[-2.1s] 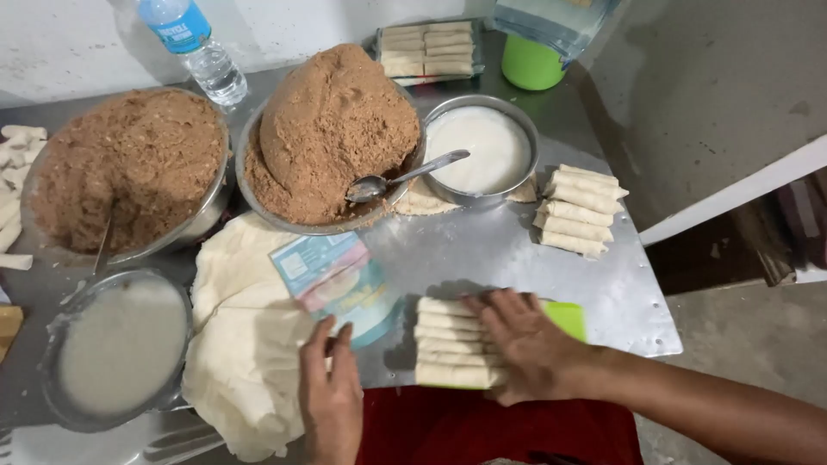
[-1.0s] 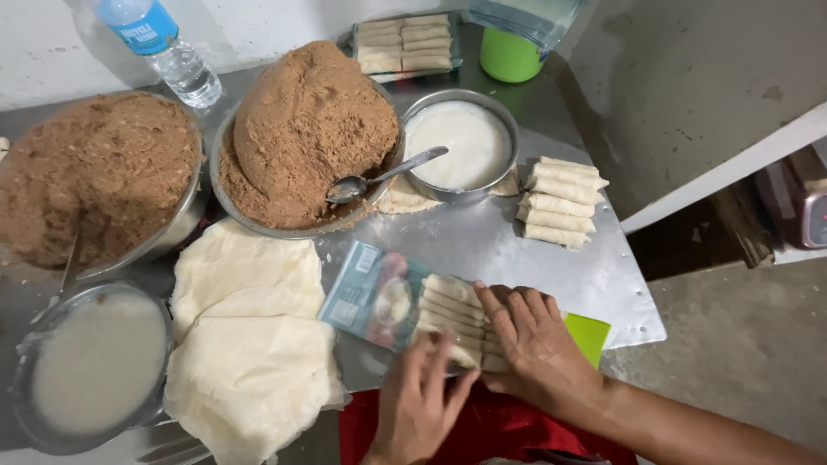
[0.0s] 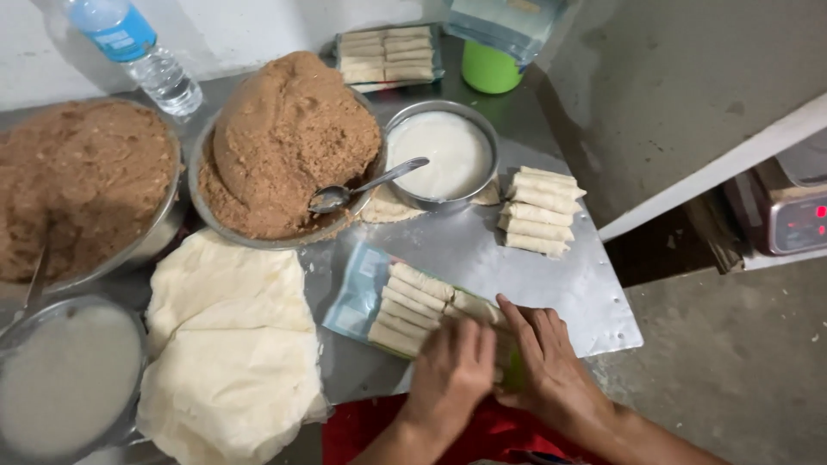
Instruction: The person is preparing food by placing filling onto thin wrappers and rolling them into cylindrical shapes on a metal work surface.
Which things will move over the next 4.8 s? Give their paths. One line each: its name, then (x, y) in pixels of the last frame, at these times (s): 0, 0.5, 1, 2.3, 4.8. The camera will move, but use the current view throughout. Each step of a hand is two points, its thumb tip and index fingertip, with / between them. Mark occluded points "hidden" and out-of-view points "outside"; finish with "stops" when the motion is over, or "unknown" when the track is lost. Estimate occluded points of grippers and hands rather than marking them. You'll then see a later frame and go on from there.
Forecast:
green plastic sheet: (476, 338) (487, 340) (386, 313) (478, 268) (455, 323)
printed plastic pouch: (407, 310) (414, 328) (423, 329) (474, 353) hidden
bunch of spring rolls: (437, 319) (417, 329) (416, 335) (470, 351) hidden
left hand: (470, 346)/(478, 321) (479, 339)/(483, 344) (390, 383)/(336, 361) (465, 364)/(463, 336) (418, 334)/(404, 294)
right hand: (499, 393)/(505, 299) (502, 390)/(509, 302) (412, 309)/(412, 312) (549, 364)/(540, 283) unknown

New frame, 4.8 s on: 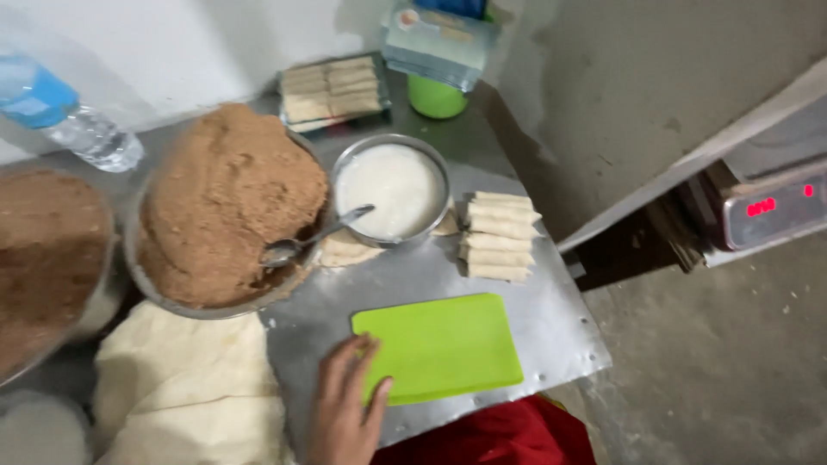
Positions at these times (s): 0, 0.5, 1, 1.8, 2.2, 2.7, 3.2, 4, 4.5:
green plastic sheet: (437, 347) (459, 366) stops
printed plastic pouch: hidden (323, 13) (316, 80) (320, 91) stops
bunch of spring rolls: hidden (323, 13) (316, 80) (320, 91) stops
spring roll: hidden hidden hidden (447, 353) (442, 376) (406, 371) (400, 365) (372, 398) (372, 398)
spring roll: hidden hidden hidden hidden hidden (468, 317) (392, 418) (375, 424) (375, 424)
spring roll: hidden hidden hidden hidden hidden hidden hidden (406, 439) (379, 424)
left hand: (387, 387)/(368, 346) (391, 406)/(373, 375) (389, 403)/(374, 378) (418, 406)/(404, 366) (415, 360)/(417, 339) (393, 357)/(397, 339) (402, 379)/(392, 343) (349, 406)/(338, 337) (425, 404)/(383, 322)

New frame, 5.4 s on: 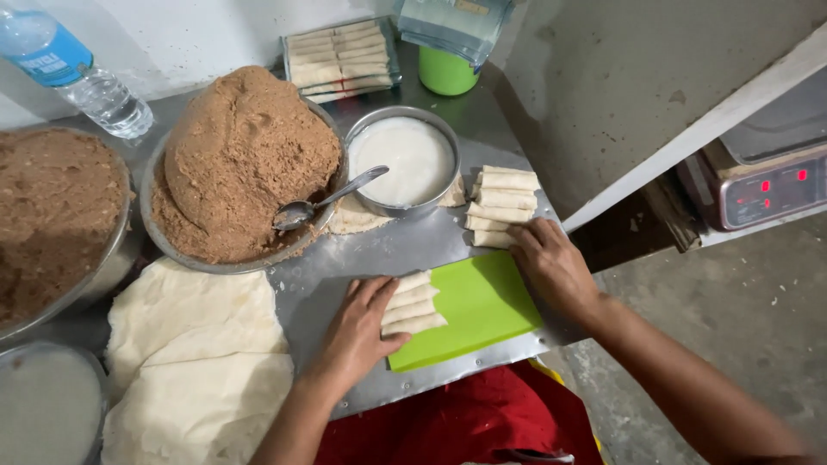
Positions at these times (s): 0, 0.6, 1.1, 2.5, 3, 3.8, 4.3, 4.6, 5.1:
green plastic sheet: (463, 310) (463, 310) (463, 310) (463, 310) (433, 329) (420, 328) stops
spring roll: (406, 283) (406, 283) (406, 283) (388, 288) (369, 297) (344, 310) stops
spring roll: (410, 297) (410, 297) (410, 297) (393, 306) (382, 296) (370, 285) stops
spring roll: (410, 311) (410, 311) (410, 311) (391, 319) hidden hidden hidden hidden hidden
spring roll: (413, 324) (412, 325) (412, 325) (401, 336) hidden hidden hidden hidden hidden
spring roll: (495, 239) (412, 343) (422, 337) (403, 347) (396, 351) (380, 361) stops
spring roll: hidden hidden (499, 198) (403, 355) (391, 373) (374, 378) stops
spring roll: hidden hidden hidden (451, 278) (424, 299) (426, 297) (424, 295) (420, 295) (408, 265)
spring roll: hidden hidden hidden hidden (495, 209) (431, 315) (432, 308) (422, 311) (411, 278)
spring roll: hidden hidden hidden hidden (491, 223) (489, 224) (440, 323) (419, 328) (414, 291)
spring roll: hidden hidden hidden hidden hidden hidden (504, 209) (504, 209) (486, 221)
left hand: (407, 340)/(396, 278) (413, 359)/(394, 276) (419, 364)/(396, 279) (449, 379)/(390, 287) (428, 357)/(385, 285) (427, 338)/(417, 285) (413, 323)/(418, 289) (426, 348)/(415, 290) (408, 319)/(402, 278)
right hand: (514, 248)/(511, 229) (436, 345)/(421, 331) (525, 206)/(529, 198) (472, 265)/(467, 264) (509, 217)/(506, 194) (497, 247)/(492, 229) (470, 318)/(472, 322) (458, 306)/(449, 308) (498, 240)/(508, 235)

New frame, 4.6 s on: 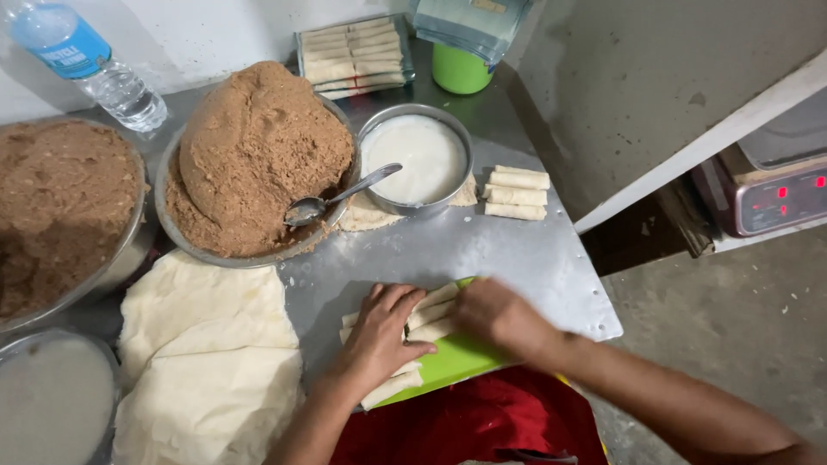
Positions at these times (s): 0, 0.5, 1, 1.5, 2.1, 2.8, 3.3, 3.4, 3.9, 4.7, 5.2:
printed plastic pouch: hidden hidden hidden hidden hidden hidden hidden hidden (459, 12) (471, 287) (409, 364)
spring roll: (434, 296) (444, 259) stops
spring roll: (433, 313) (450, 271) stops
spring roll: (434, 329) (453, 285) stops
spring roll: (516, 212) (499, 224) (448, 304) stops
spring roll: hidden (511, 205) (511, 205) (457, 321) (455, 312) stops
spring roll: hidden hidden (512, 195) (512, 195) (514, 182) (454, 324) (464, 326) stops
left hand: (434, 349)/(424, 290) (417, 320)/(412, 279) (436, 345)/(413, 272) (425, 328)/(421, 272) (435, 328)/(418, 260) (352, 323)/(331, 273) (365, 330)/(322, 287) (359, 336)/(313, 296) (362, 344)/(311, 312) (423, 320)/(362, 246) (374, 319)/(360, 295)
right hand: (467, 308)/(459, 309) (509, 243)/(519, 239) (486, 265)/(485, 262) (484, 320)/(483, 321) (524, 188)/(525, 172) (481, 322)/(471, 317) (497, 183)/(490, 182) (503, 121)/(499, 123) outside/(488, 3) (474, 251)/(474, 268) (456, 299)/(457, 295)

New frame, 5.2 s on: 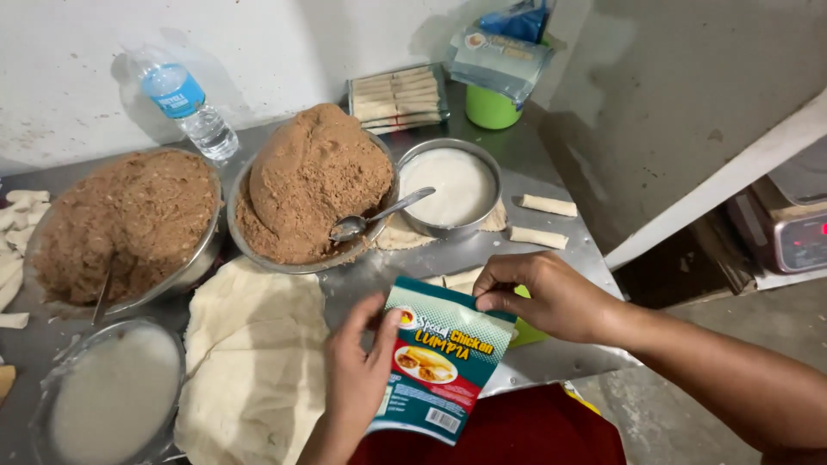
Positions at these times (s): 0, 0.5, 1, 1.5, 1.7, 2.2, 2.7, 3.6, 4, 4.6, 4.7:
green plastic sheet: (498, 320) (498, 320) (498, 320) (498, 320) (498, 320) (498, 320) (498, 320) (527, 351) (549, 423) (552, 381) (553, 380)
printed plastic pouch: (433, 362) (500, 386) (412, 294) (409, 336) (406, 340) (400, 370) (413, 334) (362, 337) (390, 330) (410, 341) (415, 342)
spring roll: (416, 286) (416, 286) (416, 286) (416, 286) (416, 286) (416, 286) (434, 291) (465, 299) (456, 377) (475, 329) (475, 330)
spring roll: (410, 291) (410, 291) hidden hidden hidden hidden hidden (465, 312) (457, 392) (473, 340) (473, 340)
spring roll: (415, 310) (415, 310) hidden hidden hidden hidden hidden (464, 323) (458, 406) (471, 350) (470, 350)
spring roll: (419, 323) (419, 323) hidden hidden hidden hidden hidden (464, 336) (460, 421) (469, 361) (468, 361)
spring roll: (421, 333) (421, 333) hidden hidden hidden hidden hidden (464, 348) (461, 436) (466, 371) (465, 371)
spring roll: (423, 344) (423, 344) hidden hidden hidden hidden hidden (465, 362) (463, 453) (463, 384) (461, 382)
left hand: (403, 319)/(392, 297) (484, 412)/(476, 400) (435, 381)/(434, 367) (427, 398)/(426, 362) (416, 374)/(422, 336) (454, 360)/(419, 309) (397, 406)/(382, 379) (350, 405)/(347, 386) (415, 409)/(417, 384) (477, 411)/(474, 383) (493, 410)/(474, 372)
right hand: (478, 305)/(479, 302) (475, 359)/(480, 361) (436, 353)/(428, 339) (422, 395)/(417, 385) (413, 426)/(408, 414) (413, 374)/(420, 361) (428, 270)/(444, 279) (502, 395)/(484, 295) outside/(471, 373) (492, 417)/(497, 321) (494, 420)/(499, 321)

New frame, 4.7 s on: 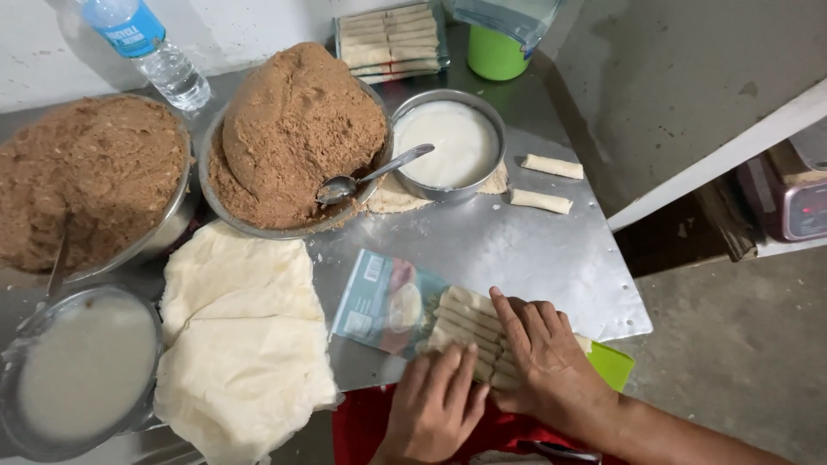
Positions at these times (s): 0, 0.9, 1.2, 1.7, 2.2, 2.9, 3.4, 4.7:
green plastic sheet: (556, 355) (499, 321) (486, 326) (461, 341) (445, 323) (457, 325) (470, 315) (534, 67)
printed plastic pouch: (407, 313) (388, 280) (391, 277) (404, 307) (413, 297) (422, 301) (414, 324) (452, 306)
spring roll: (470, 298) (438, 270) (445, 268) (428, 284) (424, 264) (409, 262) (379, 291) hidden
spring roll: (468, 310) (433, 280) (439, 278) (422, 295) (416, 275) (404, 274) (381, 306) hidden
spring roll: (465, 320) (428, 289) (429, 289) (415, 306) (408, 285) (398, 284) (382, 320) hidden
spring roll: (463, 331) (422, 299) (419, 297) (410, 315) (405, 297) (393, 295) (385, 334) hidden
spring roll: (459, 341) hidden hidden (405, 324) (399, 309) (388, 307) (386, 348) hidden
spring roll: (455, 353) hidden hidden (399, 337) (392, 322) (382, 319) (388, 363) hidden
spring roll: hidden hidden hidden hidden (470, 291) (465, 289) (440, 286) hidden
spring roll: hidden hidden hidden hidden (463, 301) (460, 299) (444, 299) hidden
left hand: (488, 383)/(469, 344) (446, 314)/(452, 316) (437, 306)/(447, 304) (464, 344)/(469, 338) (465, 327)/(469, 328) (470, 327)/(478, 329) (474, 313)/(476, 317) (450, 319)/(447, 289)
right hand: (488, 389)/(497, 291) (454, 372)/(465, 276) (483, 378)/(497, 282) (498, 395)/(503, 297) (490, 399)/(493, 295) (499, 377)/(524, 290) (504, 295)/(503, 273) (596, 93)/(600, 92)

